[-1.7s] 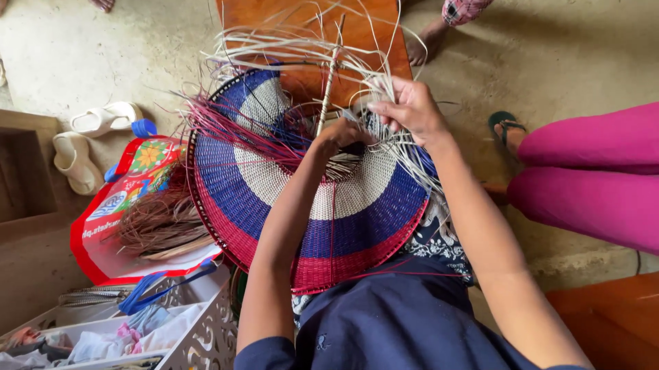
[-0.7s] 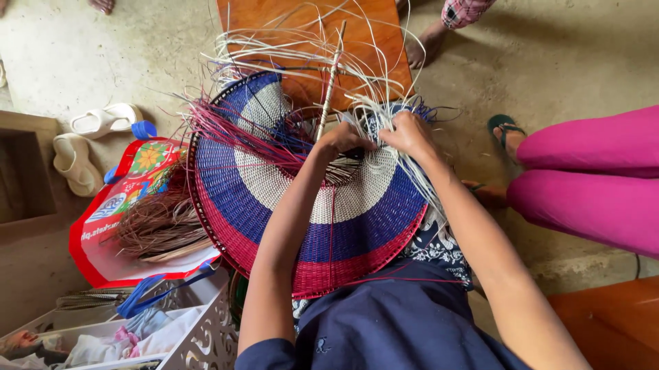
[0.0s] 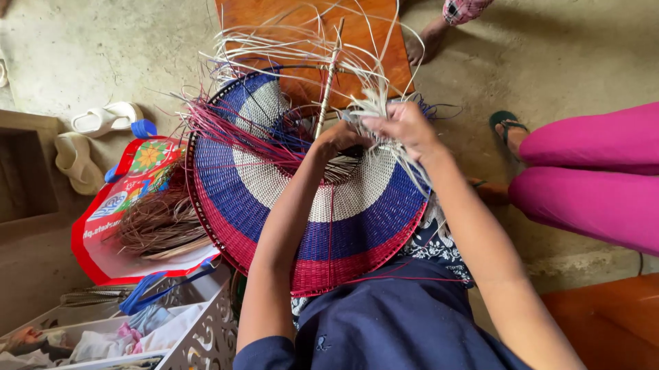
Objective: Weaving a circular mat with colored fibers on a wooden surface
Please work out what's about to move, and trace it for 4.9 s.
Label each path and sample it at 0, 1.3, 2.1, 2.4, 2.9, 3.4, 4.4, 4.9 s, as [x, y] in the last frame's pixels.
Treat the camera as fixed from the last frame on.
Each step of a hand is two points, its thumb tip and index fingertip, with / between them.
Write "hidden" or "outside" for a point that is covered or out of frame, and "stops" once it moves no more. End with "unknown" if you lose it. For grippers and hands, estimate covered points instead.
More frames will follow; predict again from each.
round woven mat in red, blue and white with loose fiber ends: [312, 181] [310, 176] [309, 176] [309, 175] [307, 168] [308, 171] [307, 169] [307, 175]
left hand: [382, 142]/[378, 133] [375, 142]/[367, 136] [394, 119]/[392, 97] [365, 69]/[369, 73] [360, 27]/[361, 37] [360, 5]/[365, 10] outside unknown
right hand: [360, 123]/[369, 125] [373, 153]/[384, 152] [399, 149]/[403, 131] [404, 180]/[403, 168] [425, 198]/[418, 185] [442, 221]/[435, 208] [449, 199]/[451, 200] [471, 244]/[478, 240]

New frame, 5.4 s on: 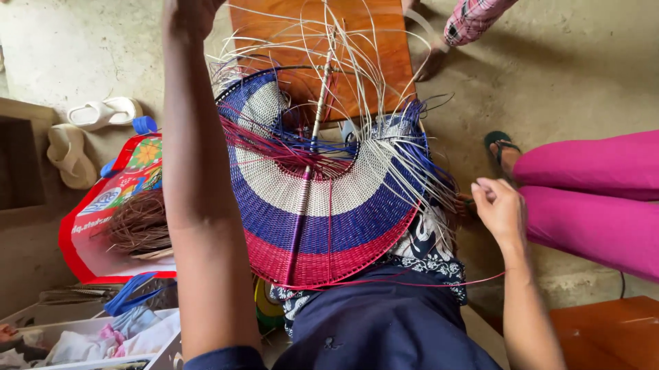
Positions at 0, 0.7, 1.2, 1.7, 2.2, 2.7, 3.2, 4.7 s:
left hand: outside [341, 184]/[336, 167] [327, 186]/[317, 177] [354, 171]/[348, 170] [352, 167]/[349, 169] [347, 167]/[345, 171] [349, 167]/[348, 171] [344, 179]/[343, 183]
right hand: [474, 189]/[476, 183] [360, 169]/[353, 164] [361, 168]/[353, 164] [349, 160]/[347, 159] [351, 163]/[345, 161] [342, 170]/[345, 167] [349, 163]/[348, 148] [331, 142]/[334, 149]

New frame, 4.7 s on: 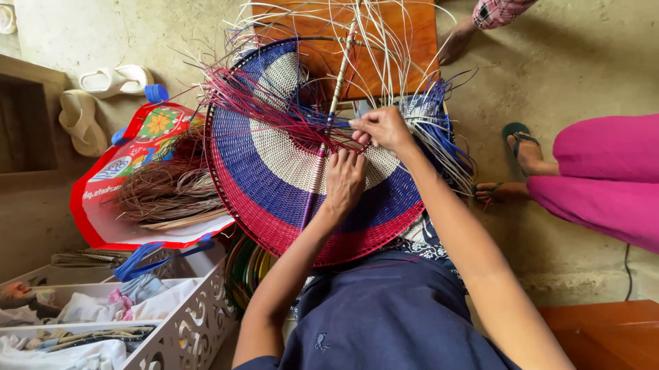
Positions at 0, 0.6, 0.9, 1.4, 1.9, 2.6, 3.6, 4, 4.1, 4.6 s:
left hand: [362, 161]/[360, 165] [370, 169]/[368, 175] [371, 167]/[367, 172] [370, 169]/[366, 173] [371, 167]/[365, 169] [375, 166]/[364, 159] [366, 175]/[363, 175] [370, 181]/[359, 178] [367, 179]/[358, 179] [363, 178]/[357, 180]
right hand: [352, 121]/[354, 129] [328, 119]/[332, 128] [328, 124]/[326, 119] [358, 140]/[355, 142] [360, 139]/[355, 140] [355, 138]/[361, 140] [381, 151]/[367, 148] [384, 155]/[366, 146] stops

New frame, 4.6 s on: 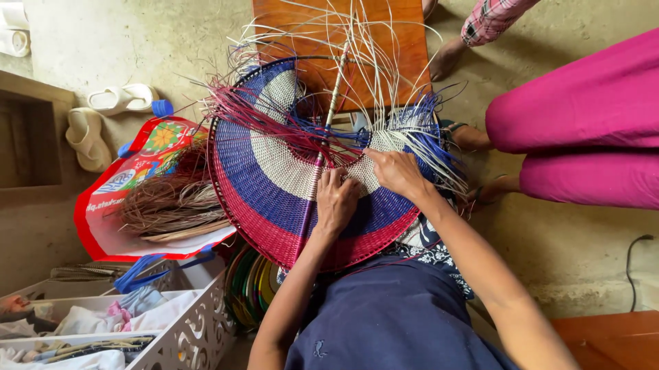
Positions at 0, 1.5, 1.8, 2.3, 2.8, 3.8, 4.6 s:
left hand: [359, 184]/[354, 186] [359, 159]/[359, 157] [357, 157]/[356, 158] [356, 157]/[352, 162] [355, 155]/[355, 159] [349, 143]/[349, 142] [335, 137]/[335, 143]
right hand: [378, 166]/[365, 155] [363, 157]/[361, 154] [355, 151]/[355, 150] [360, 144]/[358, 145] [360, 156]/[355, 154] [362, 167]/[360, 166] [359, 172]/[359, 173]

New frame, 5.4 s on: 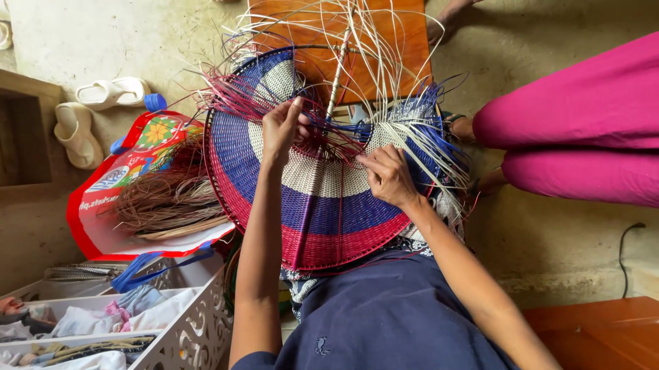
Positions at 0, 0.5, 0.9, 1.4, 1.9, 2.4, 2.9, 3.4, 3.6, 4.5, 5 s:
left hand: [299, 99]/[304, 106] [293, 133]/[294, 134] [354, 160]/[337, 147] [292, 89]/[301, 90] [189, 25]/[200, 39] [210, 82]/[181, 104] [389, 120]/[382, 120] [391, 126]/[375, 124] [392, 127]/[378, 124] [409, 141]/[394, 137] [395, 141]/[384, 139]
right hand: [370, 166]/[360, 159] [378, 150]/[367, 143] [349, 110]/[336, 105] [365, 158]/[360, 149] [362, 186]/[356, 177] [362, 190]/[357, 182] [366, 198]/[363, 192] [406, 138]/[409, 131] [400, 141]/[402, 137] [409, 204]/[415, 199] [404, 152]/[409, 151]

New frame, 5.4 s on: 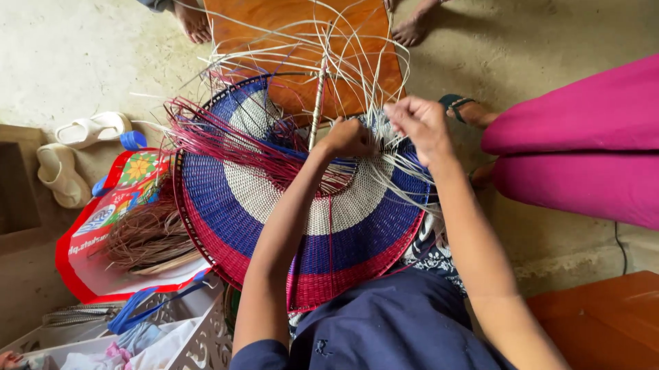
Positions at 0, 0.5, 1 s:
right hand: [380, 109]/[389, 117] [377, 159]/[382, 156] [377, 140]/[383, 144]

